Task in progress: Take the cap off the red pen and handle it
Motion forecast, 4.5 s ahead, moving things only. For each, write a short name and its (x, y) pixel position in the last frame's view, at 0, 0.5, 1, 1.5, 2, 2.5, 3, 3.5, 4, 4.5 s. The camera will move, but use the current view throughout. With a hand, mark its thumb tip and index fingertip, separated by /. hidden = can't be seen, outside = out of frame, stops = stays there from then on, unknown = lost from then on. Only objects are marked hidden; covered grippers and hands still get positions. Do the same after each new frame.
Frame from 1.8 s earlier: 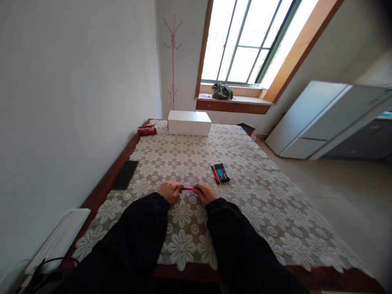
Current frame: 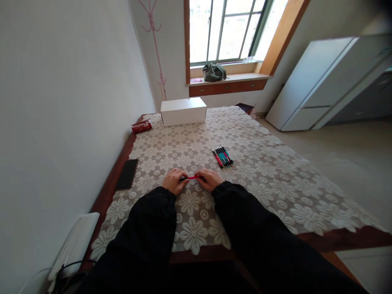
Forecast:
red pen barrel: (194, 177) (194, 177) (202, 171) (201, 172) (201, 174) (199, 174) (202, 173) (201, 172) stops
black pen cap: (184, 178) (183, 178) (175, 175) (184, 180) (178, 175) (181, 178) (178, 176) (180, 176) stops
left hand: (188, 181)/(188, 179) (187, 179)/(187, 180) (179, 175)/(179, 174) (189, 184)/(188, 180) (180, 178)/(182, 175) (186, 182)/(186, 182) (177, 180)/(183, 176) (180, 178)/(183, 175) (185, 182)/(185, 181) (185, 182)/(183, 182)
right hand: (197, 179)/(194, 178) (197, 180)/(194, 178) (203, 173)/(201, 173) (194, 180)/(193, 180) (200, 176)/(200, 177) (199, 179)/(198, 179) (205, 174)/(201, 173) (203, 173)/(200, 173) (198, 180)/(197, 180) (199, 179)/(198, 179)

